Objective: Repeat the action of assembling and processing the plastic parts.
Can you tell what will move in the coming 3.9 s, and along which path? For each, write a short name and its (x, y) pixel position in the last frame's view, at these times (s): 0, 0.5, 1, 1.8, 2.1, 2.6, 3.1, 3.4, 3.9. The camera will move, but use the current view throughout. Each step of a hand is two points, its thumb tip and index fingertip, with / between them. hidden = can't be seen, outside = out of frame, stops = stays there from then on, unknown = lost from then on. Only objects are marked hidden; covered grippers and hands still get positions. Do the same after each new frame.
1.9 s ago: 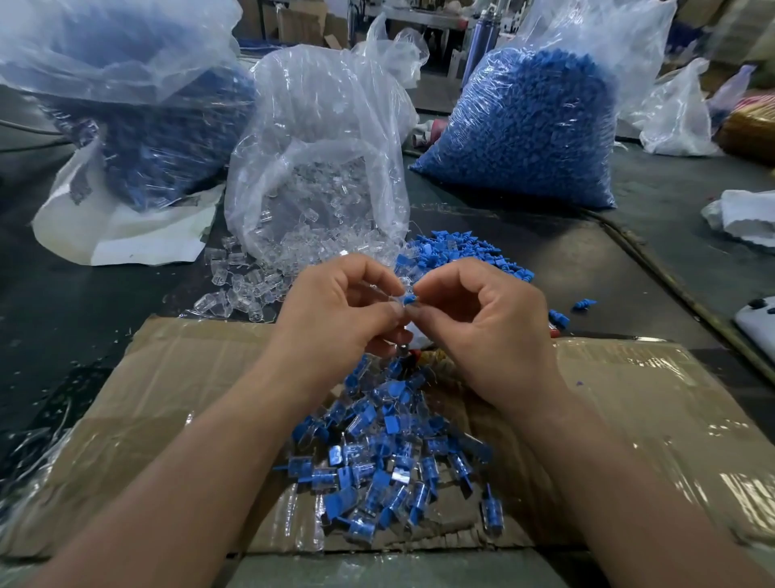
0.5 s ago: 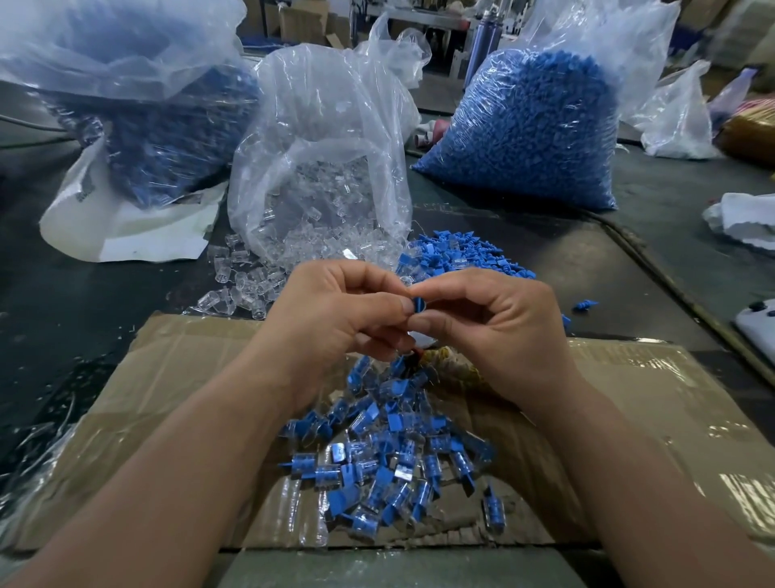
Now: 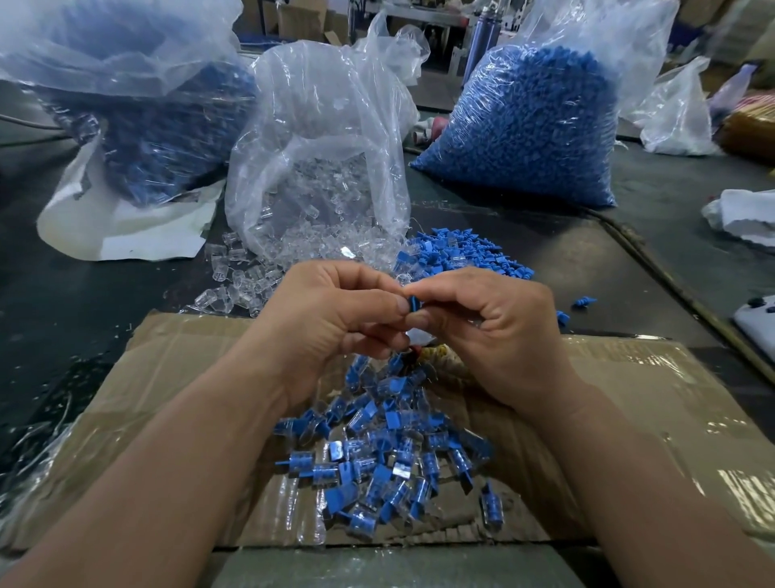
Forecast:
pliers with taped handle: (441, 353) (441, 353) (458, 320) (450, 300) (450, 300) (446, 301) (448, 306) (445, 339) (453, 351)
blue and clear plastic part: (413, 303) (392, 279) (392, 275) (384, 268) (383, 269) (379, 268) (357, 253) (387, 294) hidden
left hand: (413, 321)/(414, 309) (394, 296)/(387, 285) (387, 290)/(386, 283) (381, 279)/(382, 273) (378, 280)/(382, 274) (373, 279)/(379, 276) (355, 261)/(355, 255) (385, 299)/(394, 289) (349, 284)/(381, 268)
right hand: (403, 309)/(397, 279) (475, 371)/(449, 309) (475, 337)/(463, 334) (440, 323)/(443, 309) (436, 321)/(451, 322) (437, 320)/(448, 321) (446, 328)/(436, 308) (427, 361)/(431, 337) (431, 396)/(424, 316)

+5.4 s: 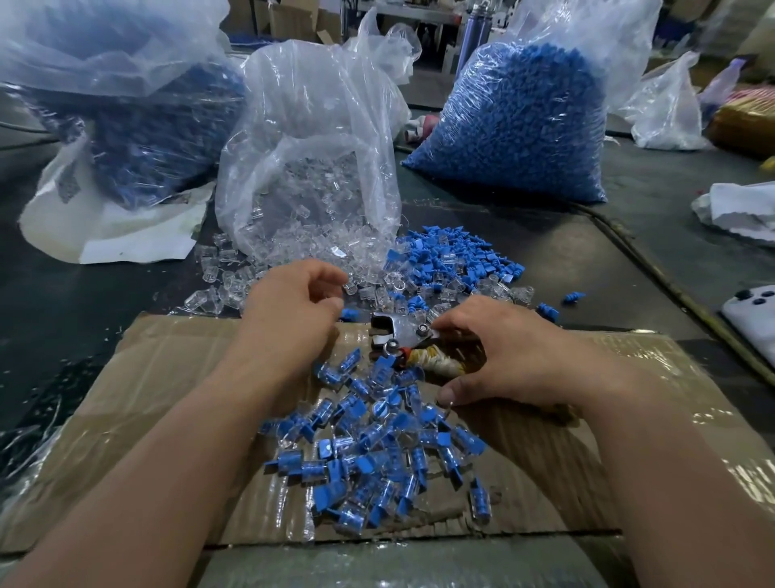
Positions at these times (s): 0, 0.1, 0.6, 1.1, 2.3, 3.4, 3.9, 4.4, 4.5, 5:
small clear plastic housing: hidden hidden hidden hidden (395, 296) (384, 283) (381, 290) (397, 293) stops
left hand: (340, 293)/(355, 274) (356, 294)/(364, 263) (329, 297)/(355, 263) (335, 303)/(364, 287) (402, 309)/(419, 297) (394, 298)/(389, 275) (396, 309)/(399, 280) (401, 310)/(409, 283) (402, 306)/(404, 281) (403, 308)/(409, 297)
right hand: (423, 395)/(415, 317) (427, 392)/(416, 315) (422, 338)/(417, 310) (419, 340)/(416, 318) (398, 296)/(403, 286) (403, 289)/(412, 290) (404, 287)/(415, 288) (397, 297)/(407, 293) (390, 296)/(407, 295) (384, 302)/(388, 270)

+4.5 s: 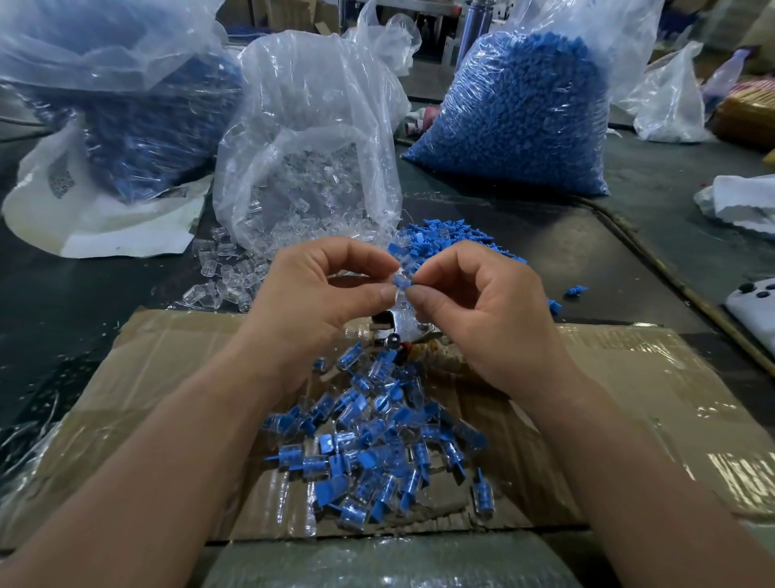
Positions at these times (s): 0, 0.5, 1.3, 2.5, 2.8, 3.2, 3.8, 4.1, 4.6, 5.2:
pliers with taped handle: (438, 347) (438, 347) (438, 347) (438, 347) (445, 345) (446, 286) (435, 282) (434, 284) (428, 284) (428, 287)
small blue plastic insert: (403, 281) (400, 286) (407, 293) (379, 262) (374, 259) (367, 256) (373, 255) (371, 254) stops
left hand: (404, 299)/(405, 274) (404, 301)/(411, 291) (403, 308)/(405, 298) (377, 271)/(371, 268) (375, 269)/(367, 263) (362, 267)/(362, 262) (368, 265)/(370, 259) (365, 264)/(367, 259) (360, 260)/(364, 259) (358, 263)/(360, 258)
right hand: (391, 290)/(408, 289) (385, 296)/(389, 263) (393, 302)/(394, 256) (446, 377)/(431, 309) (445, 376)/(432, 327) (472, 301)/(460, 296) (438, 306)/(432, 293) (430, 308)/(432, 300) (427, 306)/(432, 302) (434, 310)/(425, 298)

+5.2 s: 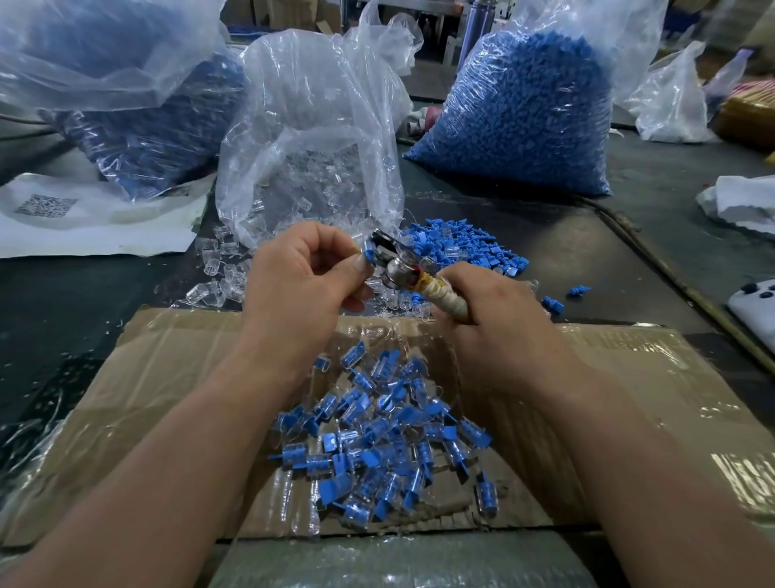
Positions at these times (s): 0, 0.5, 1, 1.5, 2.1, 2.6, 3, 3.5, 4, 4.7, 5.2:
pliers with taped handle: (431, 286) (446, 335) (446, 352) stops
small blue plastic insert: (369, 255) (411, 322) hidden hidden hidden hidden hidden hidden hidden hidden hidden
small blue plastic insert: hidden hidden hidden hidden hidden hidden (432, 303) (422, 273) (402, 284) stops
small clear plastic housing: hidden hidden hidden hidden (365, 292) (368, 281) (367, 278) (384, 282) (395, 287) stops
left hand: (361, 262)/(364, 257) (410, 324)/(410, 314) (332, 257)/(343, 251) (367, 296)/(369, 268) (360, 287)/(373, 275) (366, 288)/(375, 263) (364, 290)/(376, 262) (381, 291)/(387, 276) (404, 300)/(410, 279) (400, 302)/(399, 297) (381, 296)/(399, 291)
right hand: (437, 309)/(429, 297) (433, 364)/(439, 334) (422, 326)/(433, 320) (443, 288)/(443, 297) (419, 278)/(429, 317) (431, 295)/(413, 295) (438, 305)/(416, 291) (418, 275)/(415, 262) (386, 296)/(395, 270) (380, 311)/(395, 286) (391, 304)/(399, 274)

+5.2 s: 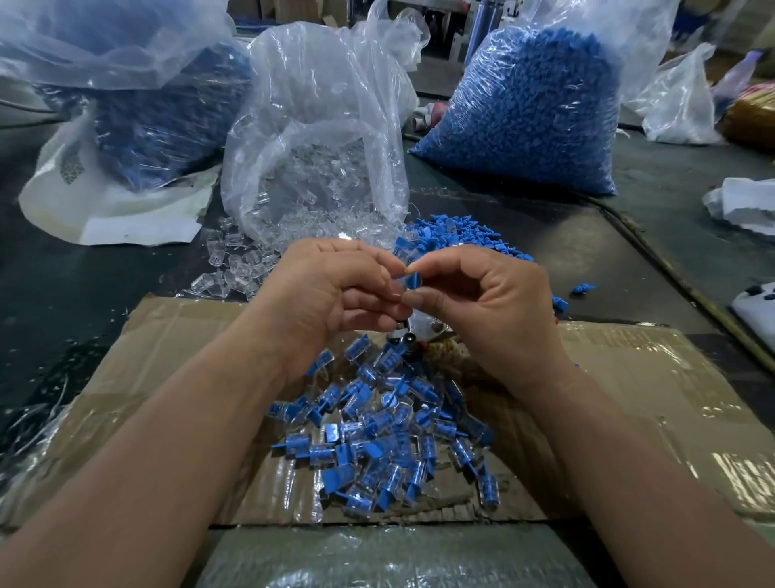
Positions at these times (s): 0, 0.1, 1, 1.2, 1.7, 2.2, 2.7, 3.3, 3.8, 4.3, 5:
pliers with taped handle: (443, 344) (443, 344) (443, 344) (458, 347) (451, 338) (474, 251) (448, 275) (437, 274) (444, 297) (448, 337) (444, 342)
small blue plastic insert: (412, 280) (413, 282) (382, 254) (380, 252) (379, 252) (380, 244) (380, 241) (372, 237) (359, 237) hidden hidden
left hand: (386, 288)/(404, 283) (394, 294)/(405, 285) (376, 263)/(376, 258) (373, 261)/(372, 258) (372, 259)/(371, 256) (372, 250)/(373, 248) (373, 246)/(375, 243) (365, 242)/(371, 240) (351, 233)/(358, 230) (347, 258)/(359, 257) (343, 275)/(353, 294)
right hand: (396, 295)/(405, 265) (397, 294)/(405, 264) (471, 380)/(446, 315) (489, 410)/(443, 310) (466, 356)/(453, 333) (470, 277)/(480, 274) (440, 296)/(453, 296) (436, 297)/(450, 303) (458, 318)/(439, 300) (439, 375)/(435, 307) (398, 296)/(391, 272)

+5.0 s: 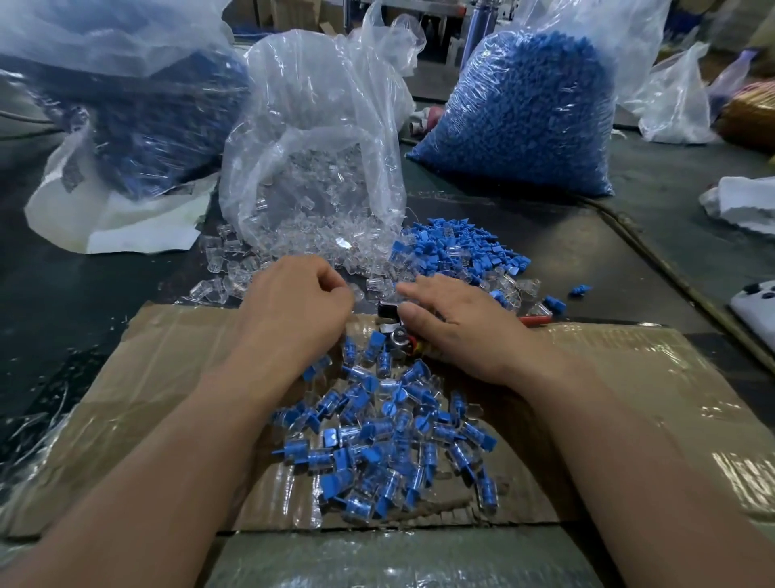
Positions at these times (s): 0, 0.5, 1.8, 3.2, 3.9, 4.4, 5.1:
left hand: (340, 280)/(349, 299) (346, 275)/(355, 291) (355, 279)/(365, 293) (404, 297)/(394, 295) (408, 298)/(398, 289) (397, 296)/(397, 290) (404, 301)/(401, 290)
right hand: (394, 300)/(388, 276) (395, 301)/(402, 319) (442, 309)/(419, 309) (392, 289)/(398, 272) (392, 287)/(395, 253) (399, 288)/(399, 242) (401, 288)/(397, 266)

